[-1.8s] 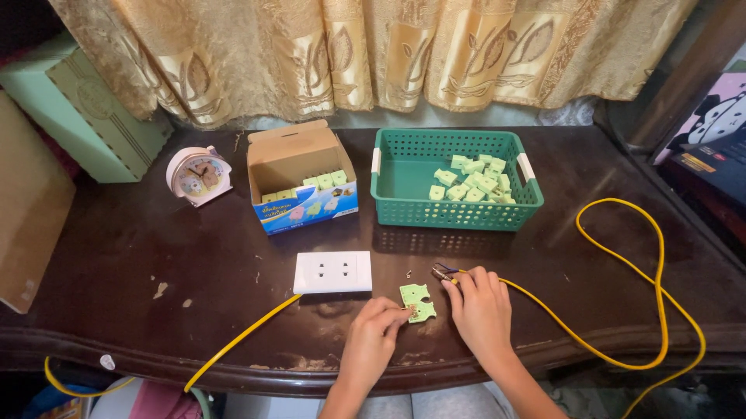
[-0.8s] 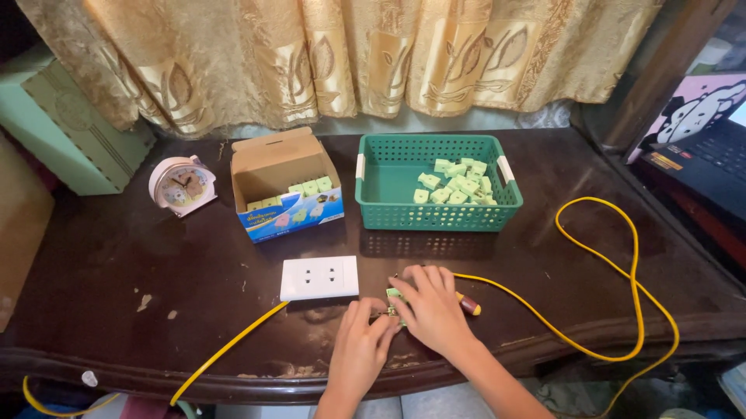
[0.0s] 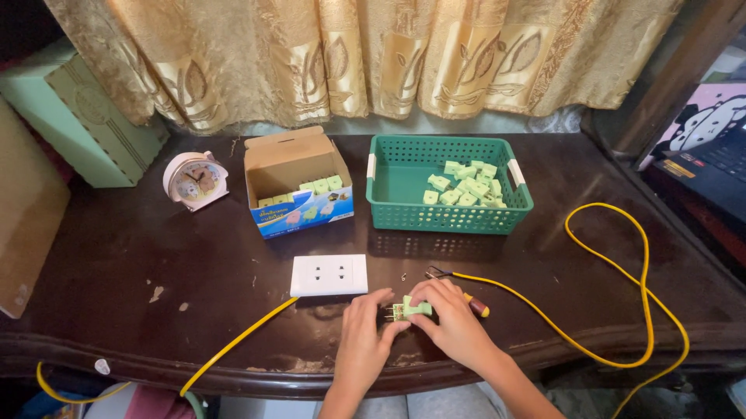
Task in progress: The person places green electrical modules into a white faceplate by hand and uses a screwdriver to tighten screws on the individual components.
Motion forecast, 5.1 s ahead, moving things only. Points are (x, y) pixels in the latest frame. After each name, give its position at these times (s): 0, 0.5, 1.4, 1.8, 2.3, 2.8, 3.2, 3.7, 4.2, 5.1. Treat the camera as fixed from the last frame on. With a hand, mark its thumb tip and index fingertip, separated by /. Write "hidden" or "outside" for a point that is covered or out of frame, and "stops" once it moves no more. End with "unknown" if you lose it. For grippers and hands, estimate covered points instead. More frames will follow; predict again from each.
light green two-pin plug: (410, 308) (408, 314) (413, 298) (408, 308) (406, 310) (416, 294) (430, 283) (420, 283) (396, 286) (394, 268)
left hand: (403, 321)/(390, 296) (370, 300)/(372, 289) (386, 309)/(387, 297) (399, 313)/(404, 298) (386, 309)/(404, 301) (397, 304)/(397, 280) (416, 298)/(401, 279) (400, 295)/(397, 302) (394, 290)/(388, 288) (395, 278)/(395, 270)
right hand: (410, 317)/(414, 311) (403, 326)/(405, 319) (419, 307)/(411, 290) (412, 313)/(402, 300) (417, 314)/(406, 300) (420, 305)/(419, 287) (430, 294)/(433, 282) (420, 291)/(418, 282) (401, 299)/(390, 285) (408, 290)/(402, 271)

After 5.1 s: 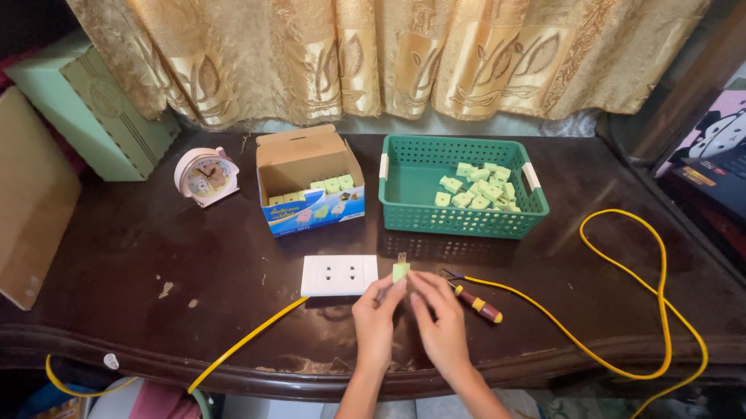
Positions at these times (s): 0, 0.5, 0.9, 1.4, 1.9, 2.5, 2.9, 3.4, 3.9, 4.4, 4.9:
light green two-pin plug: (401, 272) (398, 276) (373, 275) (373, 277) (389, 282) (400, 287) (395, 283) (398, 285) stops
red and yellow screwdriver: (476, 303) (476, 303) (476, 303) (476, 303) (476, 303) (476, 303) (450, 295) (429, 309) (431, 311) (423, 303) (425, 306)
left hand: (402, 283)/(403, 274) (397, 284)/(399, 274) (370, 284)/(376, 270) (369, 285)/(375, 273) (385, 288)/(391, 288) (393, 291)/(402, 286) (391, 292)/(396, 288) (394, 293)/(399, 289) (401, 294)/(402, 288) (404, 295)/(403, 280) (404, 294)/(403, 274)
right hand: (415, 295)/(409, 276) (419, 277)/(422, 274) (398, 282)/(400, 278) (396, 284)/(397, 289) (396, 280)/(395, 282) (423, 282)/(430, 263) (451, 299)/(450, 293) (417, 310)/(432, 310) (411, 312)/(428, 292) (423, 301)/(426, 294) (426, 295)/(431, 309)

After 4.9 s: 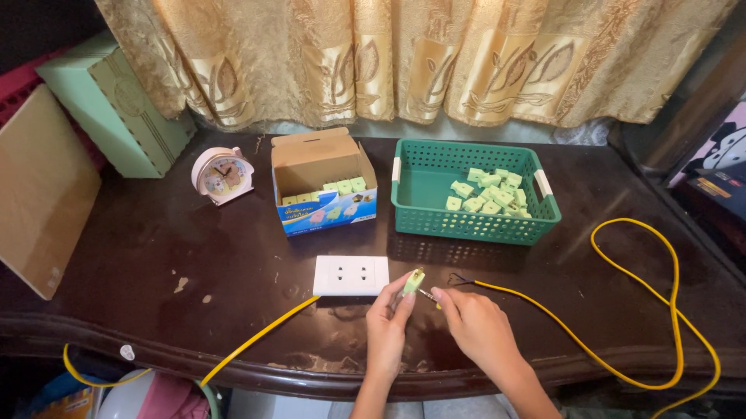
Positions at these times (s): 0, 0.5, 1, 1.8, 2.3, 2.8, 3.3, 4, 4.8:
light green two-pin plug: (413, 283) (405, 288) (404, 290) (397, 286) (402, 288) (401, 286) (403, 287) stops
red and yellow screwdriver: (437, 304) (433, 309) (431, 319) (416, 307) (423, 315) (427, 316) (422, 309) (419, 311) (423, 320)
left hand: (413, 294)/(413, 274) (415, 294)/(409, 285) (413, 296)/(406, 294) (405, 290)/(404, 275) (395, 286)/(399, 270) (406, 289)/(409, 273) (408, 290)/(412, 274) (410, 293)/(414, 279) (410, 295)/(415, 281)
right hand: (436, 295)/(440, 310) (422, 314)/(437, 318) (417, 326)/(432, 321) (423, 309)/(423, 321) (411, 318)/(423, 317) (414, 324)/(432, 319) (419, 311)/(427, 325) (423, 310)/(415, 334) (426, 303)/(417, 335)

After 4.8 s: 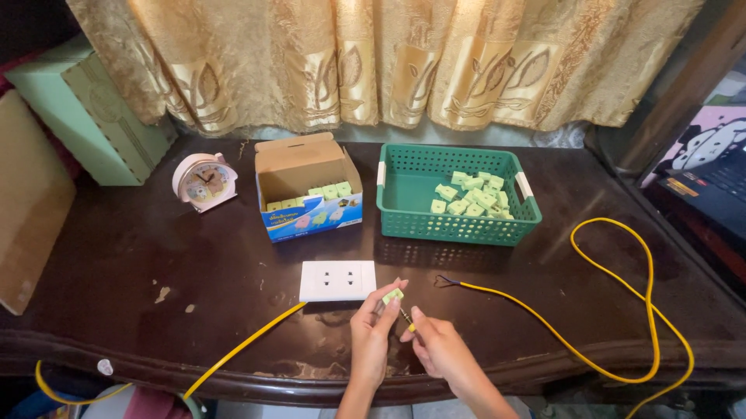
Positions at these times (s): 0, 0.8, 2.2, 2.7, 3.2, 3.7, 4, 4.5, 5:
light green two-pin plug: (393, 297) (394, 299) (366, 245) (336, 222) (317, 206) (318, 215) stops
red and yellow screwdriver: (411, 326) (410, 325) (488, 317) (503, 314) (513, 316) (514, 320) (509, 318) (508, 318) (491, 326)
light green two-pin plug: (438, 207) (438, 207) (438, 207) (438, 207) (438, 207) (438, 207) (464, 211) (456, 232) (442, 265)
left hand: (398, 300)/(402, 286) (399, 300)/(405, 288) (372, 249)/(366, 225) (313, 190)/(309, 192) (315, 204)/(307, 205) (408, 163)/(408, 163) (465, 221)/(452, 209) (451, 216)/(438, 199) (436, 267)/(427, 253)
right hand: (414, 308)/(405, 340) (412, 317)/(404, 343) (487, 295)/(476, 302) (501, 299)/(491, 303) (511, 299)/(497, 305) (511, 304)/(498, 312) (507, 305)/(495, 311) (506, 306)/(495, 312) (490, 320)/(481, 311)

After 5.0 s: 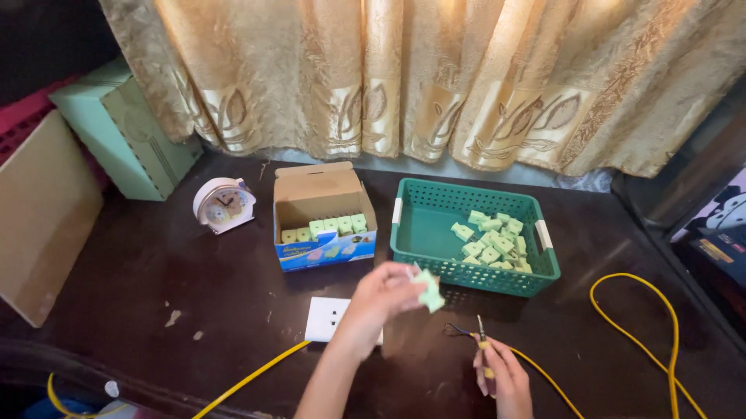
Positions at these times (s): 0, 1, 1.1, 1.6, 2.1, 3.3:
red and yellow screwdriver: (486, 355) (457, 341) (456, 340) (439, 342) (444, 347) (441, 342)
light green two-pin plug: (428, 290) (428, 365) stops
left hand: (426, 289)/(420, 273) (426, 378)/(424, 350) stops
right hand: (486, 348)/(477, 337) (464, 333)/(464, 327) (464, 333)/(464, 326) (444, 340)/(427, 313) (440, 344)/(447, 337) (454, 333)/(428, 322)

